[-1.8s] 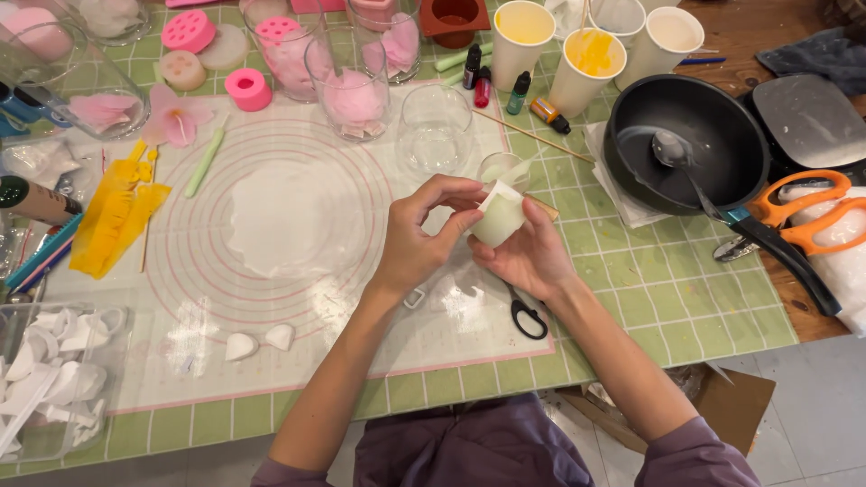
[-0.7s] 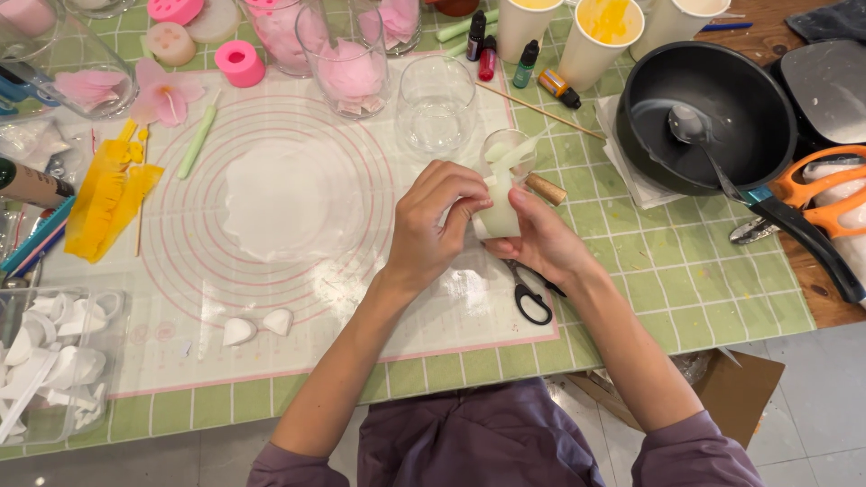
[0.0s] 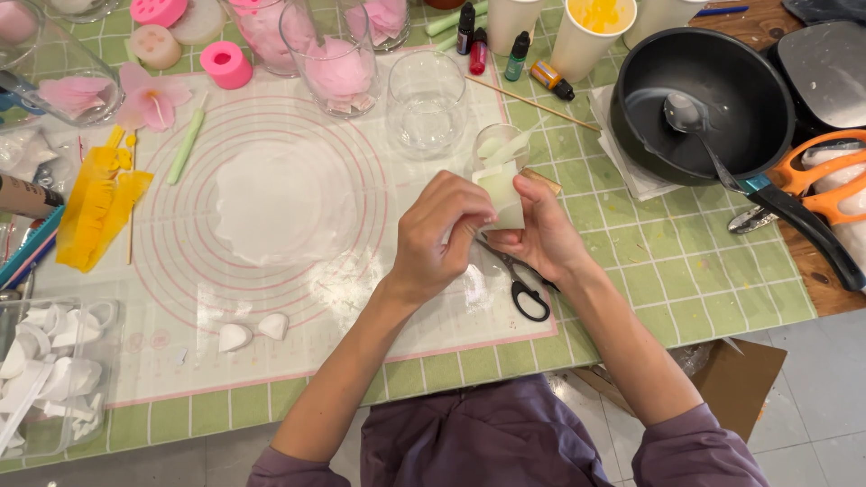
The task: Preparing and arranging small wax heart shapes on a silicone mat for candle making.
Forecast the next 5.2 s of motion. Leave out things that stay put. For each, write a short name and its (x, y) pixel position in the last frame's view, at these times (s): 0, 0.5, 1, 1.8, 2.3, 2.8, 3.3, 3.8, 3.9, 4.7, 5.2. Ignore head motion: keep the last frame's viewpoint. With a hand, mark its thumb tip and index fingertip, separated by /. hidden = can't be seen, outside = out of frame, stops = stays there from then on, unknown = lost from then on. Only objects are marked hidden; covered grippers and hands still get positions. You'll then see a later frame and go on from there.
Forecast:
pale green and white wax cylinder: (499, 199) (494, 199) (510, 198) (521, 183) (550, 183) (577, 214) (578, 220) (570, 224) (567, 225) (545, 244) (605, 205)
left hand: (485, 213)/(486, 212) (479, 194)/(482, 190) (489, 204)/(490, 206) (483, 209)/(484, 214) (448, 166)/(448, 160) (499, 173)/(511, 177) (563, 233)/(564, 213) (554, 233)/(551, 223) (553, 232)/(545, 226) (533, 219)/(530, 221) (500, 177)/(509, 160)
right hand: (521, 176)/(491, 195) (519, 171)/(478, 193) (544, 163)/(493, 189) (558, 154)/(508, 179) (590, 149)/(521, 139) (614, 212)/(563, 181) (587, 232)/(578, 188) (574, 232)/(568, 193) (572, 229)/(565, 193) (545, 243)/(548, 210) (647, 201)/(597, 173)

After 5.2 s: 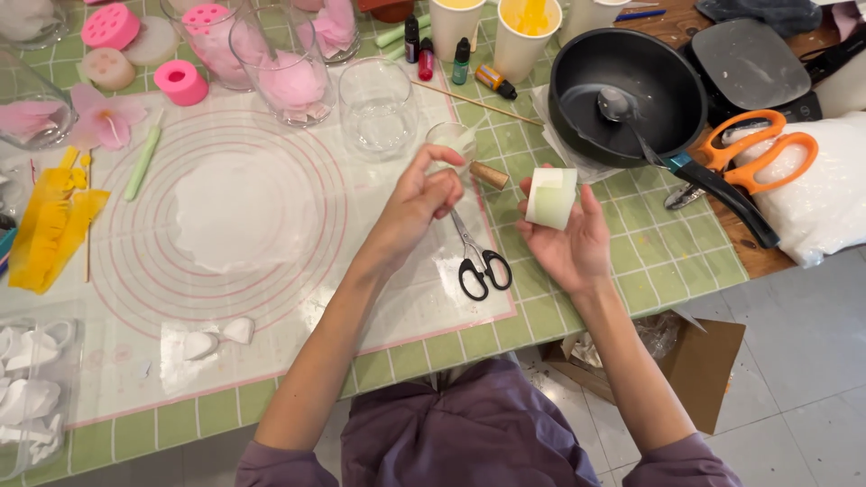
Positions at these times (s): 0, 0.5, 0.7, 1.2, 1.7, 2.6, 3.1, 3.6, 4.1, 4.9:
pale green and white wax cylinder: (551, 198) (580, 228) (561, 228) (539, 212) (546, 217) (529, 224) (524, 228) (531, 223) (532, 230) (531, 231)
left hand: (452, 178)/(460, 161) (539, 216)/(540, 214) (544, 236)/(535, 223) (520, 231)/(524, 205) (511, 229)/(511, 220) (507, 222)/(501, 219) (485, 206)/(485, 203) (502, 223)/(499, 220) (505, 219)/(501, 213) (510, 224)/(500, 215)
right hand: (585, 190)/(543, 170) (611, 238)/(583, 188) (586, 237)/(571, 188) (583, 238)/(535, 167) (554, 247)/(552, 170) (521, 261)/(529, 178) (520, 268)/(523, 184) (523, 260)/(528, 179) (539, 260)/(513, 191) (543, 256)/(515, 200)

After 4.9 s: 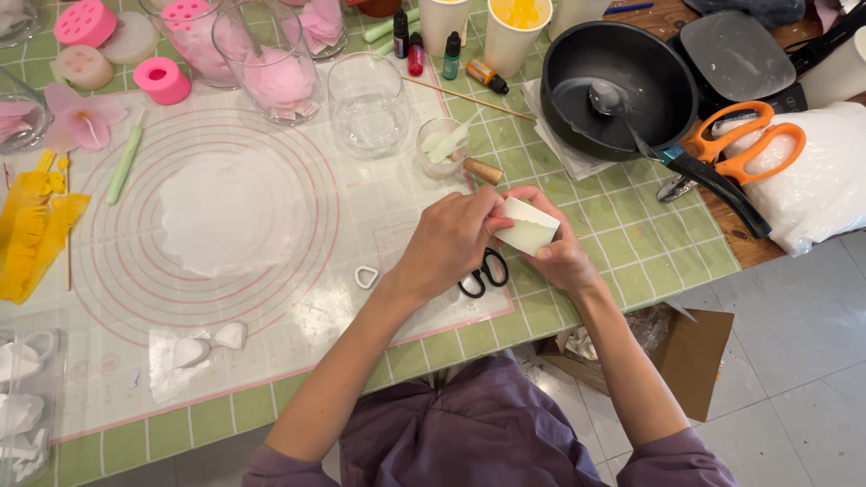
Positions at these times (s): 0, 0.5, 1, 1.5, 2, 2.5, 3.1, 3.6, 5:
pale green and white wax cylinder: (526, 226) (528, 227) (542, 215) (556, 209) (639, 248) (729, 304) (748, 308) (741, 308) (788, 347)
left hand: (506, 219)/(496, 210) (491, 204)/(490, 198) (482, 195)/(502, 200) (530, 207)/(519, 207) (608, 228)/(611, 224) (727, 297)/(707, 293) (716, 303)/(712, 293) (728, 278)/(726, 279) (668, 289)/(645, 312)
right hand: (539, 252)/(509, 194) (550, 253)/(507, 203) (573, 242)/(533, 185) (563, 225)/(548, 180) (656, 265)/(621, 215) (745, 322)/(706, 262) (765, 333)/(746, 274) (760, 328)/(732, 277) (839, 372)/(769, 317)

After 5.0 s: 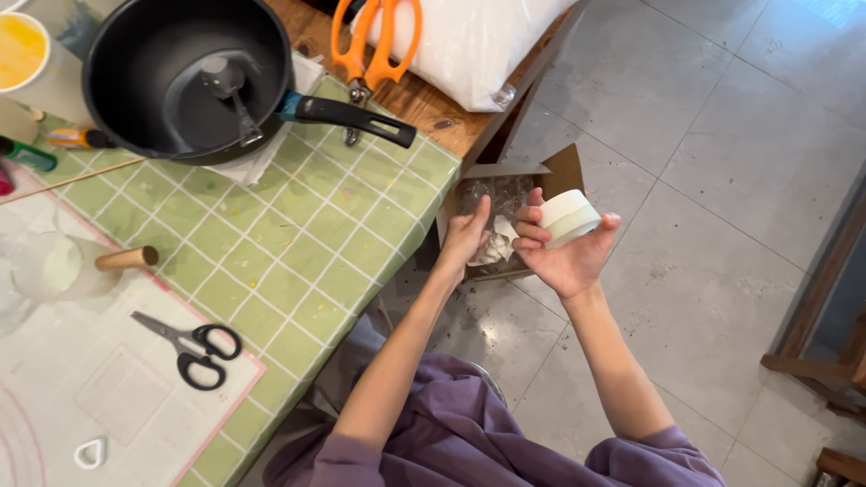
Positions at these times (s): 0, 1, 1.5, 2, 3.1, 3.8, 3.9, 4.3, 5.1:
left hand: (485, 200)/(480, 233) (525, 193)/(532, 163) (542, 178)/(539, 183) (556, 195)/(553, 192) (551, 201)/(548, 195) (560, 230)/(555, 209) (561, 233)/(552, 211) (559, 211)/(563, 202) (533, 175)/(527, 170)
right hand: (613, 216)/(541, 198) (609, 195)/(558, 201) (597, 195)/(548, 195) (591, 189)/(550, 183) (602, 193)/(550, 192) (590, 190)/(560, 211) (589, 189)/(556, 211) (589, 185)/(552, 205) (592, 215)/(573, 195)

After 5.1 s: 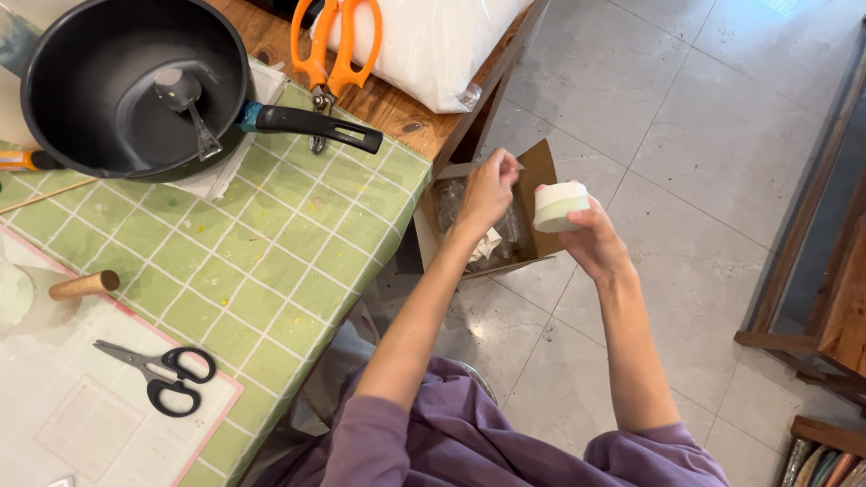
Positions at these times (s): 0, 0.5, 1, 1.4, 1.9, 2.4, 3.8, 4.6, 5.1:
pale green and white wax cylinder: (560, 207) (562, 198) (554, 200) (561, 201) (578, 202) (592, 193) (214, 380) (185, 373) (53, 356)
left hand: (515, 173)/(509, 168) (544, 191)/(543, 185) (533, 187)/(532, 187) (529, 171)/(525, 176) (543, 183)/(535, 167) (539, 196)/(541, 180) (188, 409)/(205, 353) (156, 414)/(184, 357) (48, 390)/(10, 368)
right hand: (575, 212)/(555, 192) (555, 207)/(563, 184) (548, 207)/(554, 189) (555, 207)/(562, 187) (593, 198)/(572, 179) (613, 184)/(593, 171) (131, 217)/(134, 192) (122, 275)/(106, 277) (113, 290)/(101, 279)

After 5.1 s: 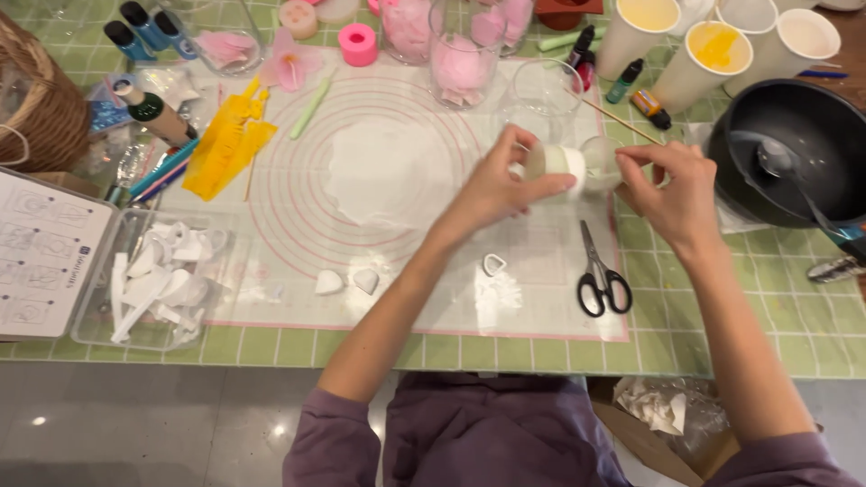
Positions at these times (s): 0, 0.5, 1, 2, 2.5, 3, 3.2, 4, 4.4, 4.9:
pale green and white wax cylinder: (556, 169) (555, 190) stops
small white heart-shaped cutter: (494, 264) hidden hidden (514, 238) (478, 224) (356, 149) (317, 142) (476, 203) (493, 210) (506, 219)
left hand: (566, 186)/(536, 153) (564, 222)/(544, 188) (531, 199)/(579, 194) (520, 253)/(518, 210) (490, 231)/(484, 195) (351, 153)/(359, 137) (304, 150)/(308, 108) (465, 209)/(463, 184) (485, 219)/(484, 203) (506, 229)/(506, 222)
right hand: (615, 171)/(614, 159) (674, 228)/(655, 199) (630, 268)/(634, 243) (530, 249)/(513, 261) (502, 233)/(495, 232) (478, 238)/(477, 240) (474, 247)/(470, 243) (502, 218)/(486, 211) stops

